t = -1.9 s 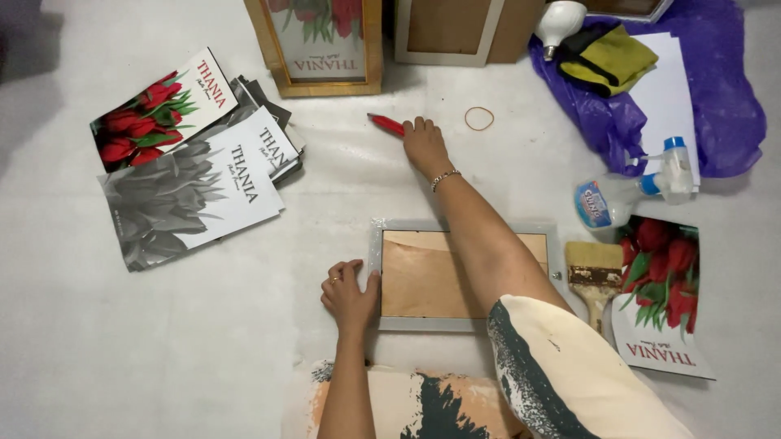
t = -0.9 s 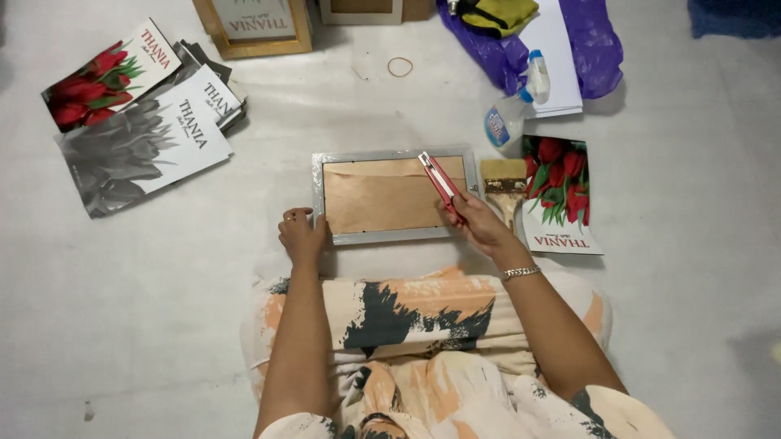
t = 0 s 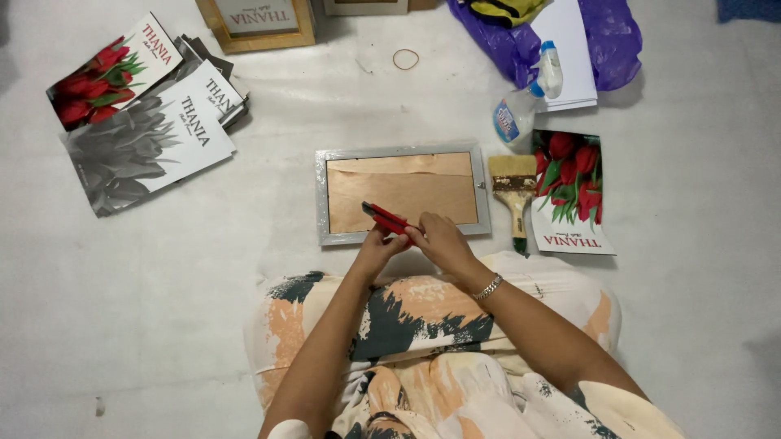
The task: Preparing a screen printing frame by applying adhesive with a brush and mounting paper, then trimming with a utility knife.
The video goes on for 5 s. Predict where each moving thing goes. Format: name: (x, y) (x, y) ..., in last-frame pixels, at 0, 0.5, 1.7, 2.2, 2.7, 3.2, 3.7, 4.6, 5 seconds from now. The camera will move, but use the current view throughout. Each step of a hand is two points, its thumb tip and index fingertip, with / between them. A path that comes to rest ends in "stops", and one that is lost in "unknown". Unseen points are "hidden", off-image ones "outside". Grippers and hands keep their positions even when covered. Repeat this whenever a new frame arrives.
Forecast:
red utility knife: (392, 222) (393, 221) (405, 226) (506, 185) (496, 192) (496, 194) (495, 196) stops
left hand: (407, 236)/(397, 218) (399, 230)/(400, 222) (411, 239)/(408, 251) (335, 215)/(317, 208) (332, 214)/(319, 212) (331, 213)/(318, 211) (330, 214)/(317, 212) (352, 221)/(326, 197) (377, 233)/(337, 194)
right hand: (407, 231)/(424, 233) (409, 240)/(411, 232) (410, 229)/(411, 229) (502, 197)/(508, 191) (491, 201)/(496, 197) (497, 203)/(501, 202) (497, 203)/(501, 204) (500, 192)/(504, 202) (494, 190)/(502, 206)

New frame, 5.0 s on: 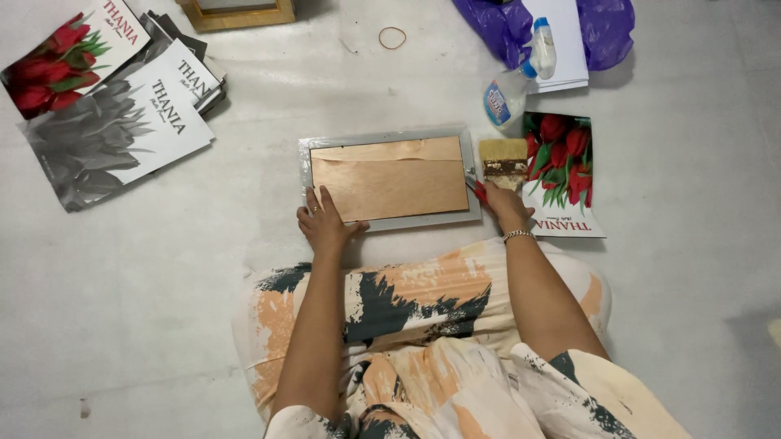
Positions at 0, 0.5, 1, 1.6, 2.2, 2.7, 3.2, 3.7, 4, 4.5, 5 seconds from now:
red utility knife: (480, 191) (478, 190) (479, 191) (481, 192) (478, 192) (482, 179) (491, 173) stops
left hand: (364, 227)/(322, 188) (366, 226)/(322, 188) (365, 226)/(320, 187) (366, 225)/(322, 188) (406, 211)/(416, 193) (412, 212)/(421, 198) (411, 212)/(420, 199) (404, 207)/(408, 191) (326, 185)/(306, 171) (311, 188)/(304, 182) (309, 184)/(301, 182)
right hand: (482, 181)/(491, 197) (477, 178)/(489, 197) (480, 177)/(490, 197) (481, 176)/(491, 197) (481, 180)/(483, 204) (494, 180)/(500, 184) (491, 182)/(506, 180) (457, 178)/(465, 181) (454, 180)/(462, 181) (457, 175)/(462, 174) (463, 169)/(463, 168)

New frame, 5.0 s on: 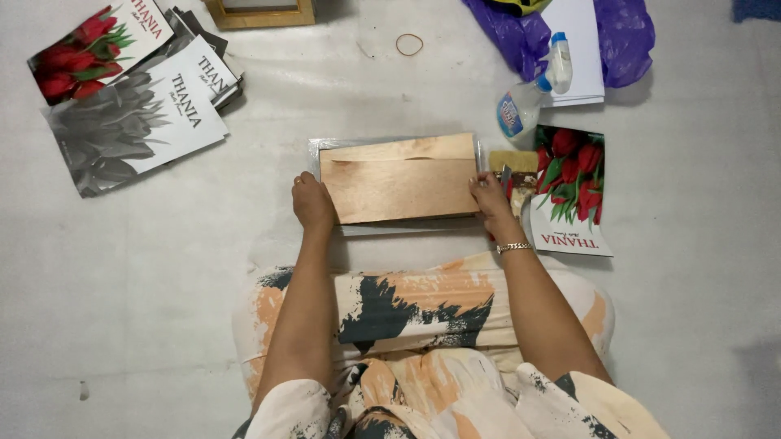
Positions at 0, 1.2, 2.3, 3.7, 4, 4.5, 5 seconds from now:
wooden backing board: (398, 178) (249, 178) (261, 185) stops
clear plastic film: hidden (397, 186) (397, 186) (487, 156) (516, 177) stops
left hand: (321, 186)/(313, 183) (261, 249)/(257, 251) (324, 206)/(313, 190) (347, 210)/(319, 184) (349, 209)/(321, 186) (343, 211)/(330, 208) (343, 207)/(333, 204)
right hand: (474, 179)/(474, 178) (473, 163)/(460, 170) (460, 197)/(457, 194) (498, 167)/(499, 172) (559, 197)/(556, 202) (452, 196)/(465, 184) (453, 191)/(454, 181)

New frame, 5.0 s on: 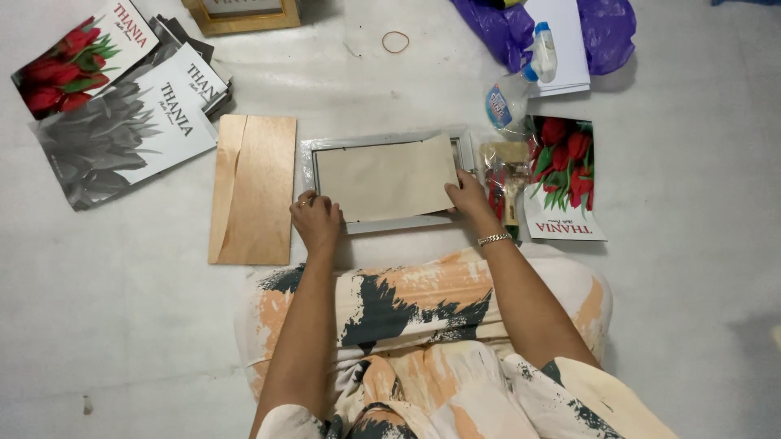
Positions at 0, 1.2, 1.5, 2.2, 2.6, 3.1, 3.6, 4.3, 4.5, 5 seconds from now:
wide paintbrush: (510, 182) (510, 182) (510, 182) (510, 182) (510, 182) (510, 182) (510, 182) (525, 172) (533, 163) (716, 110)
clear plastic film: (504, 171) (504, 171) (504, 171) (504, 171) (507, 149) (506, 130) (515, 142) (531, 157) stops
red tulip print sheet with plain beige back: (387, 179) (675, 127) (620, 134) (576, 167) stops
left hand: (337, 208)/(327, 205) (320, 202)/(316, 198) (320, 203)/(315, 198) (321, 205)/(313, 199) (326, 208)/(305, 199) (324, 208)/(306, 199) (324, 209)/(307, 200) (321, 210)/(305, 199) stops
right hand: (447, 186)/(448, 176) (741, 185)/(745, 170) (631, 201)/(626, 189) (571, 157)/(565, 148) (513, 172)/(529, 170) (498, 154)/(505, 152) (544, 166)/(557, 164) (503, 207)/(526, 194) (519, 198)/(534, 202) (674, 162)/(689, 158)

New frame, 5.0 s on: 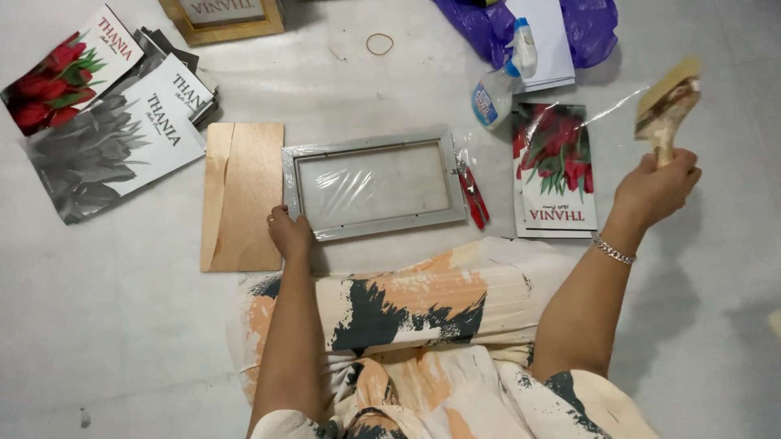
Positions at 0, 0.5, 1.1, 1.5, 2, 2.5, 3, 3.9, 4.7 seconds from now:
wide paintbrush: (666, 112) (534, 153) (453, 167) (447, 134) (305, 204) (365, 192) (356, 145) (311, 161) (324, 187)
left hand: (299, 217)/(286, 209) (299, 219)/(287, 210) (304, 214)/(290, 207) (298, 209)/(292, 208) (274, 197)/(281, 205) (280, 197)/(285, 204) (275, 195)/(280, 198) (280, 195)/(281, 199) (282, 198)/(282, 200)
right hand: (652, 159)/(665, 155) (613, 131)/(628, 128) (483, 145)/(497, 134) (503, 126)/(509, 127) (346, 185)/(351, 181) (447, 155)/(449, 152) (396, 139)/(397, 134) (349, 154)/(349, 150) (354, 176)/(353, 169)

